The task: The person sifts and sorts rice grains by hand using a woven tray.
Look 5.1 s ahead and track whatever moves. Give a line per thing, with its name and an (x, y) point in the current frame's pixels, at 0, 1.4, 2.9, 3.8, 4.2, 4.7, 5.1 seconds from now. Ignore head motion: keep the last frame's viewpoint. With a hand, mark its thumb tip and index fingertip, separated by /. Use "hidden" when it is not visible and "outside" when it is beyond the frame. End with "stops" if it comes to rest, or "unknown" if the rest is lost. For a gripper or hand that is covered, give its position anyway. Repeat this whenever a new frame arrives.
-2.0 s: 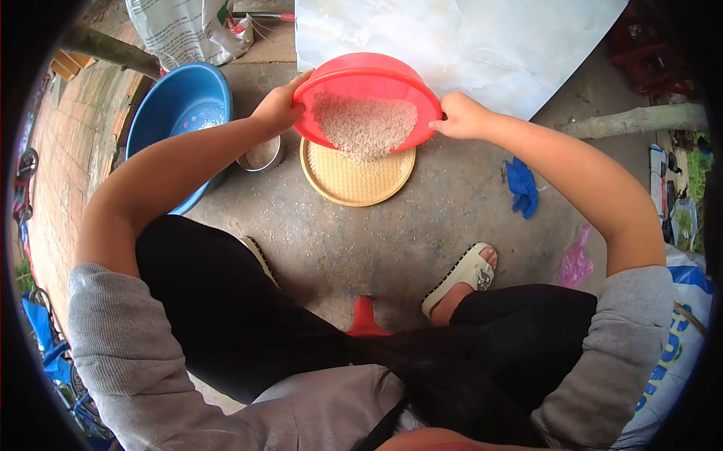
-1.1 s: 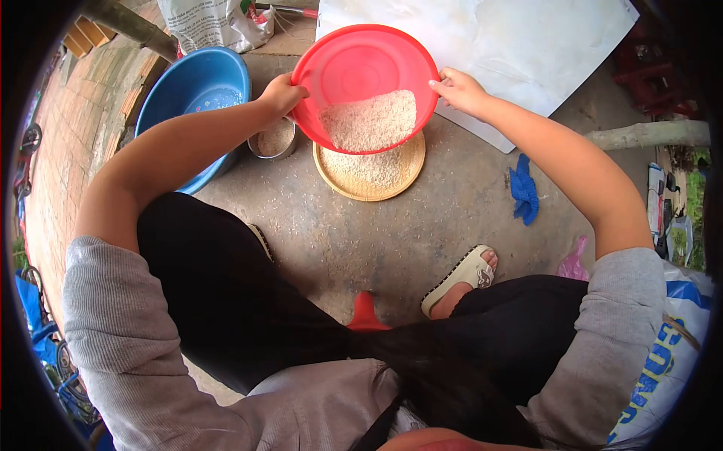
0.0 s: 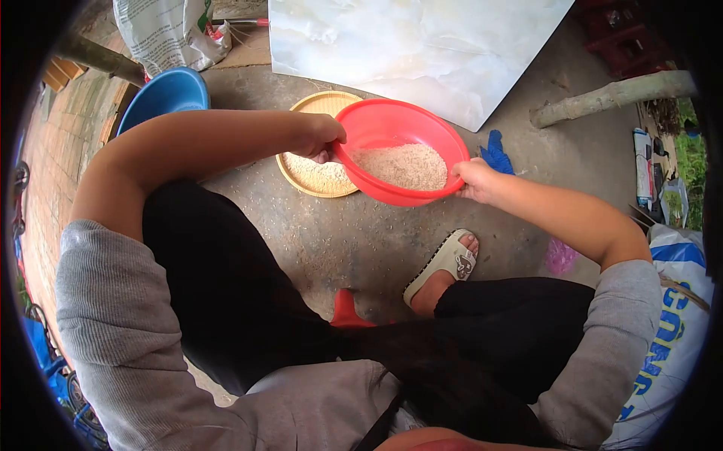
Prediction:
red plastic basin: (400, 152) (451, 180) stops
round woven tray: (322, 144) (322, 144) (321, 142) (316, 146) (299, 116) (298, 149) (315, 116)
left hand: (344, 141)/(343, 145) (291, 147)/(306, 115) (297, 159)/(309, 135) (252, 150)/(257, 122) (226, 86)/(236, 93) (245, 88)/(253, 91) (255, 70)/(264, 73)
right hand: (452, 173)/(445, 170) (402, 146)/(394, 135) (363, 137)/(355, 108) (378, 137)/(374, 136) (395, 68)/(384, 80) (413, 125)/(407, 123) (422, 94)/(412, 91)

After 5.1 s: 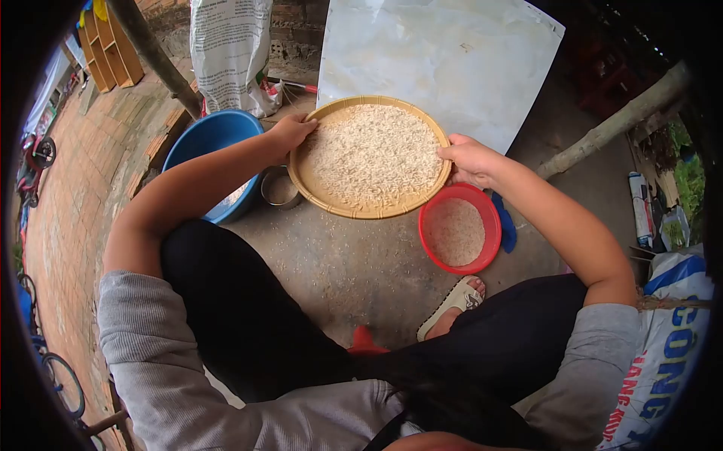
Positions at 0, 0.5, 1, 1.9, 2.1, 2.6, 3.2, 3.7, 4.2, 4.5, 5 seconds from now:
round woven tray: (371, 157) (397, 155) (403, 161) (377, 161) (384, 159) (397, 158) (363, 162) (357, 163) (372, 153) (366, 155) (376, 151)
left hand: (324, 122)/(327, 127) (339, 114)/(338, 118) (340, 118)/(340, 123) (323, 126)/(323, 130) (325, 125)/(322, 128) (338, 127)/(334, 127) (312, 129)/(314, 130) (307, 126)/(310, 128) (313, 120)/(319, 119) stops
right hand: (437, 149)/(431, 149) (460, 151)/(452, 149) (456, 161)/(451, 157) (443, 156)/(442, 152) (443, 148)/(438, 151) (453, 146)/(451, 149) (434, 152)/(433, 150) (425, 161)/(422, 157) (441, 146)/(436, 141) (440, 146)/(437, 143) (445, 141)/(442, 140)

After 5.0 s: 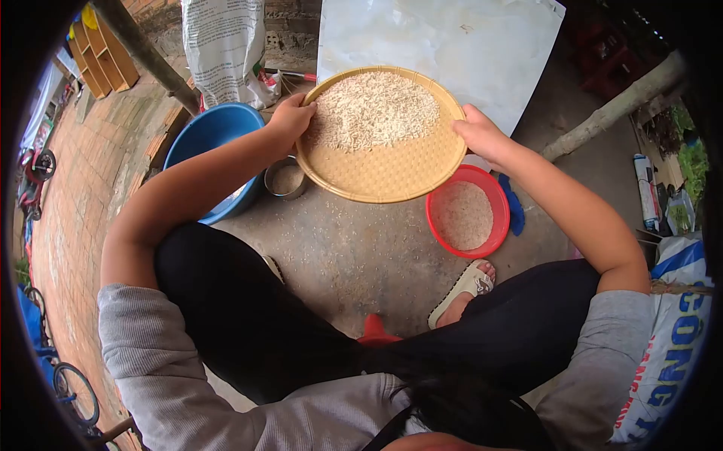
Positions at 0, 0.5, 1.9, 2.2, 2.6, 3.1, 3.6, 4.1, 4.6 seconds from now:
round woven tray: (381, 134) (401, 138) (400, 127) (363, 137) (366, 145) (376, 143) (391, 146) (404, 138) (391, 136)
left hand: (317, 105)/(320, 104) (334, 110)/(335, 110) (337, 98)/(333, 94) (307, 104)/(311, 100) (306, 113)/(311, 112) (313, 112)/(315, 113) (332, 107)/(333, 107) (347, 95)/(345, 89) (333, 94)/(334, 91)
right hand: (451, 122)/(447, 121) (459, 129)/(455, 129) (461, 118)/(457, 116) (440, 124)/(437, 124) (438, 130)/(435, 133) (445, 124)/(443, 127) (461, 134)/(458, 139) (463, 133)/(461, 142) (461, 134)/(458, 134)

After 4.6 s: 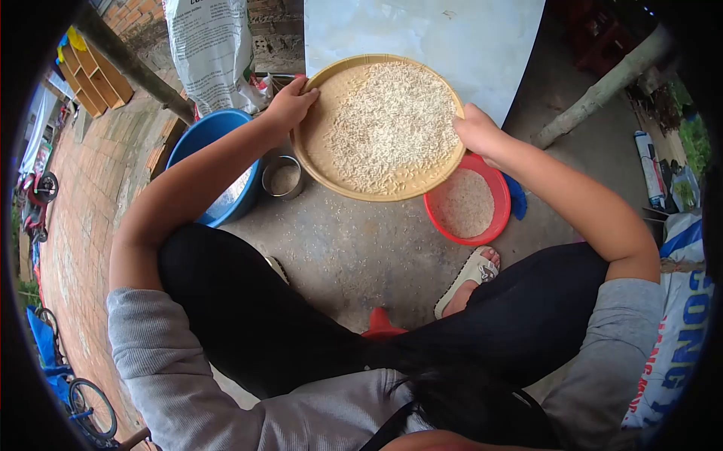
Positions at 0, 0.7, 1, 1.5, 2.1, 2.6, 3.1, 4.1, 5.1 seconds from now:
round woven tray: (378, 127) (402, 131) (378, 135) (379, 175) (357, 200) stops
left hand: (317, 91)/(319, 88) (335, 104)/(335, 102) (308, 113)/(313, 110) (329, 185)/(326, 180) (322, 204)/(313, 194) (342, 173)/(334, 162) (373, 172)/(375, 162) (325, 134)/(332, 141) (349, 122)/(364, 140)
right hand: (449, 119)/(447, 119) (466, 121)/(464, 129) (452, 123)/(454, 131) (415, 152)/(422, 141) (390, 186)/(392, 169) (394, 192)/(404, 172) (392, 191)/(403, 171) (389, 174)/(382, 172) (368, 178)/(355, 178)

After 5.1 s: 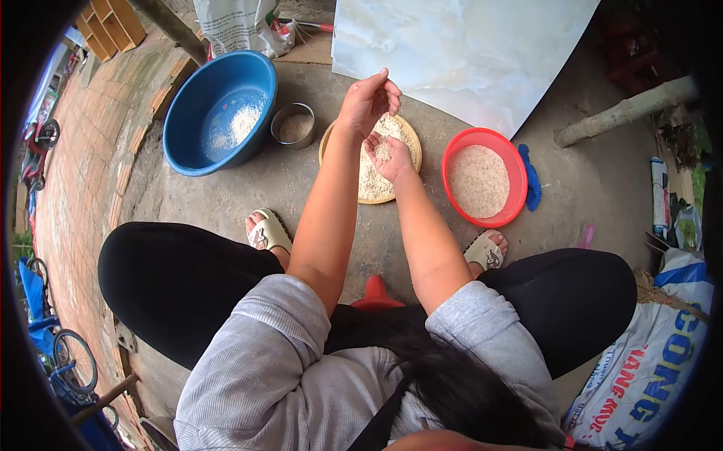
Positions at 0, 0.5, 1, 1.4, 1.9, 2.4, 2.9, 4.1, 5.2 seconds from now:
left hand: (382, 71)/(395, 92) (368, 99)/(367, 114) (372, 187)/(361, 168) (366, 163)/(363, 160) (378, 156)/(379, 142) (375, 172)/(374, 168) (371, 154)/(369, 149) (384, 190)/(388, 186) (375, 139)/(376, 137)
right hand: (387, 138)/(373, 135) (410, 136)/(405, 146) (428, 136)/(421, 145) (404, 151)/(398, 151) (404, 151)/(394, 150) (414, 152)/(405, 151) (410, 147)/(401, 147) (412, 152)/(406, 152) (407, 154)/(402, 152)

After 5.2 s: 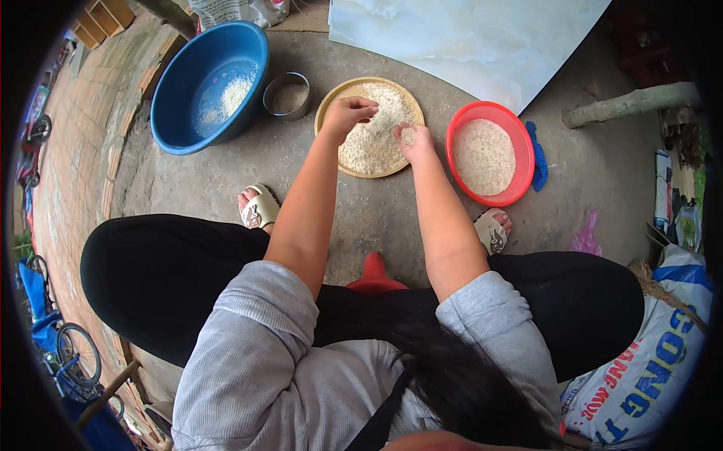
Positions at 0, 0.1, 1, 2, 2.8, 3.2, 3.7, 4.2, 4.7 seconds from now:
left hand: (375, 109)/(376, 107) (387, 120)/(388, 115) (385, 110)/(387, 106) (385, 109)/(383, 106) (287, 92)/(294, 85) (264, 89)/(276, 91) (365, 90)/(360, 82) (415, 95)/(409, 87) (379, 108)/(383, 102)
right hand: (409, 125)/(403, 123) (406, 123)/(399, 122) (406, 120)/(399, 119) (398, 111)/(391, 112) (290, 89)/(286, 93) (360, 81)/(357, 75) (420, 122)/(425, 108) stops

